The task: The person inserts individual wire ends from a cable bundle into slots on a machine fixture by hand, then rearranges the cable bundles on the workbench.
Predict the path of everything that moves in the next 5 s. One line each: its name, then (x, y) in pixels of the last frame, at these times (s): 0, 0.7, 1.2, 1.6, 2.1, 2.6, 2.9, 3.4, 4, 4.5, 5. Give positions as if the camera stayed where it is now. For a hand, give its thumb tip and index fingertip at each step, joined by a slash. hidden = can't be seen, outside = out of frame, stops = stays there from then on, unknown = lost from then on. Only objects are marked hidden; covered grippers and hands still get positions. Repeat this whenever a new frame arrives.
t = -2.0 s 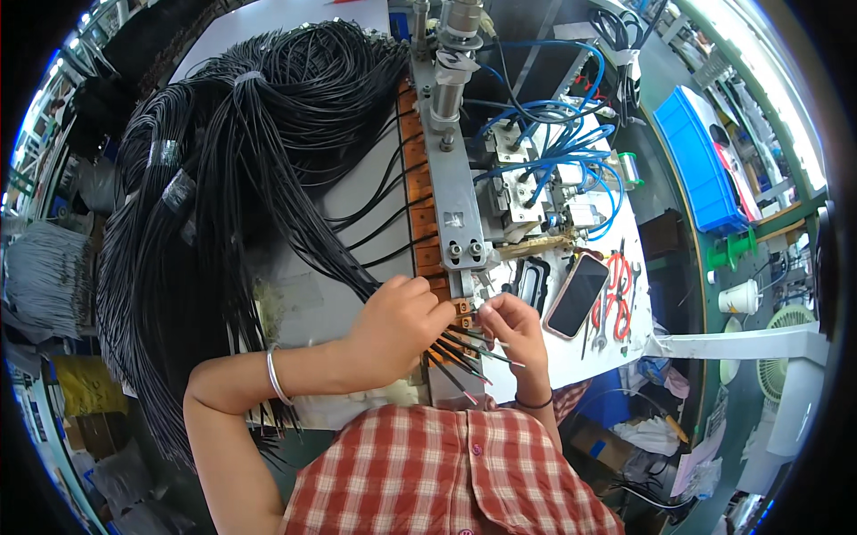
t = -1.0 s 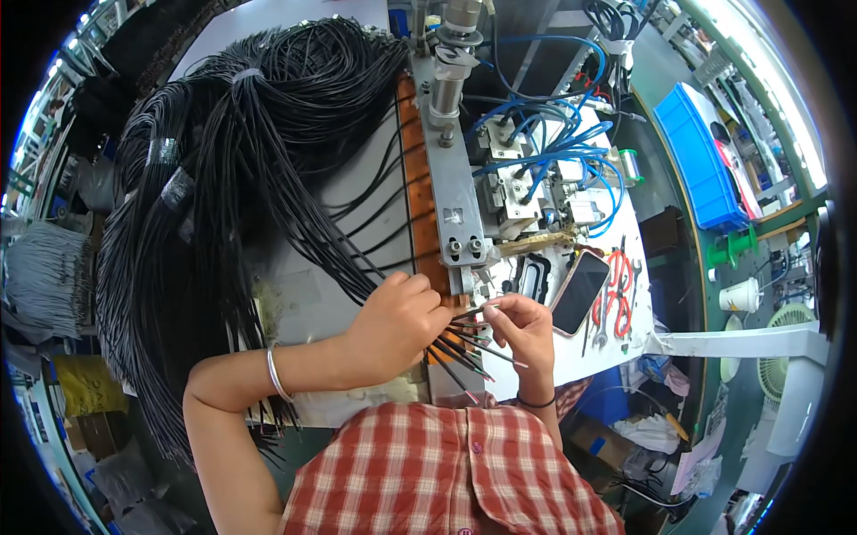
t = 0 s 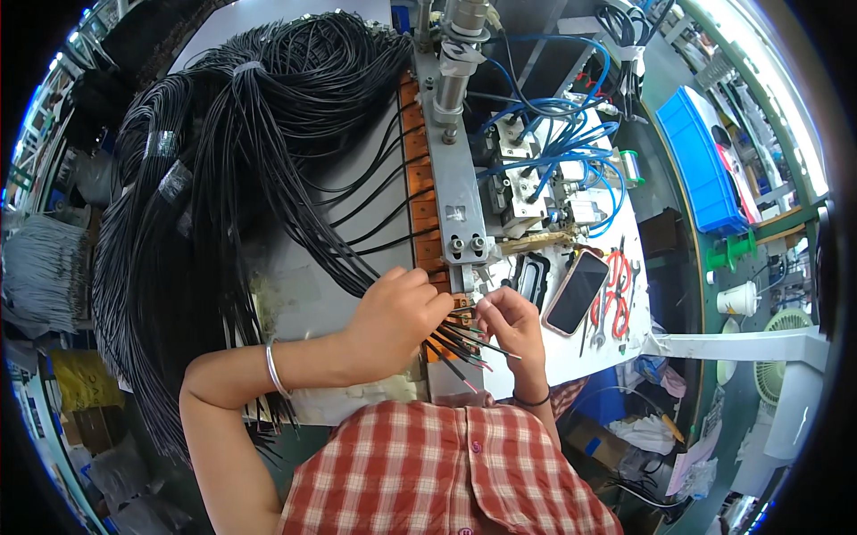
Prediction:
right hand: (482, 303)/(482, 310) (478, 312)/(476, 306) (478, 326)/(477, 322) (481, 304)/(483, 312) (487, 307)/(488, 308) (486, 321)/(485, 313) (489, 328)/(483, 324) (484, 310)/(484, 315) (482, 300)/(483, 311) (487, 308)/(489, 306) (483, 310)/(481, 309)

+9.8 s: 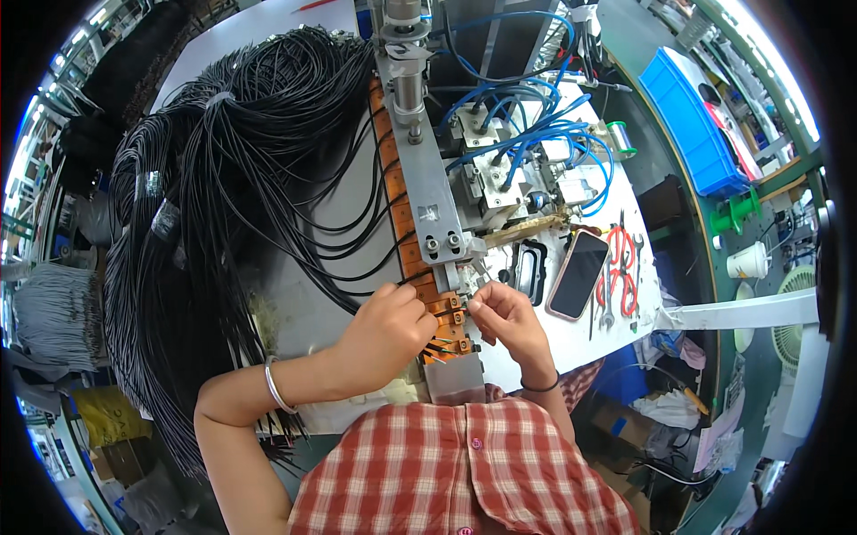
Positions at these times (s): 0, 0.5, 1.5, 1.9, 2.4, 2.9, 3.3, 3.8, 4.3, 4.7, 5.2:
left hand: (408, 338)/(420, 330) (412, 329)/(407, 321) (405, 330)/(407, 327) (405, 328)/(421, 322) (399, 329)/(416, 316) (402, 330)/(410, 322) (400, 328)/(423, 310) (407, 325)/(420, 321) stops

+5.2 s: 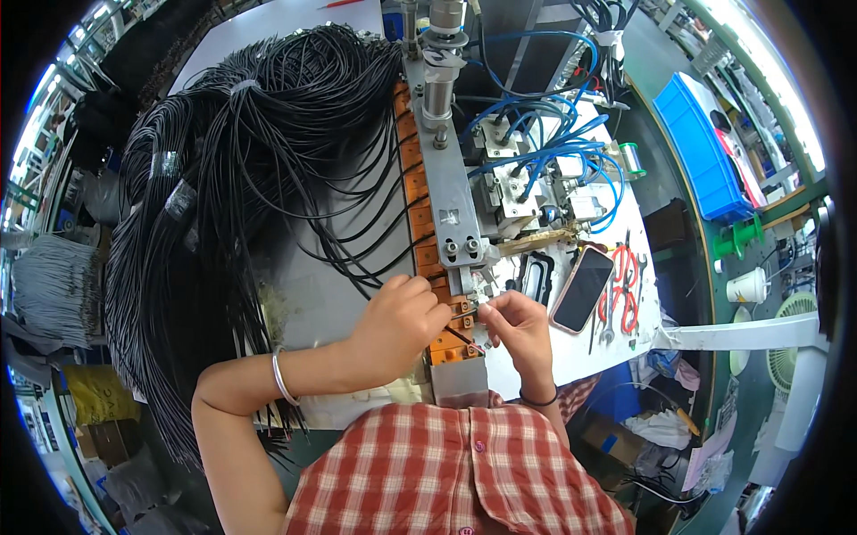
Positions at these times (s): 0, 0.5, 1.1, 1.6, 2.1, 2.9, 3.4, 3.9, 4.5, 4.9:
black cable bundle: (307, 203) (305, 203) (300, 202) (301, 179) (288, 172) (261, 179) (241, 182) (297, 198) (294, 204) (287, 207)
left hand: (422, 326)/(431, 322) (410, 325)/(425, 321) (440, 326)/(439, 320) (442, 325)/(442, 318) (432, 322)/(443, 311) (254, 180)/(257, 176) (244, 253)/(258, 243) (435, 298)/(438, 292) (413, 324)/(431, 310) (411, 331)/(422, 322)
right hand: (483, 307)/(485, 315) (480, 302)/(482, 310) (481, 310)/(479, 305) (487, 318)/(486, 318) (483, 302)/(483, 311) (485, 298)/(488, 307) (487, 304)/(488, 299) (499, 308)/(500, 294) (487, 300)/(484, 299) (483, 309)/(481, 309)

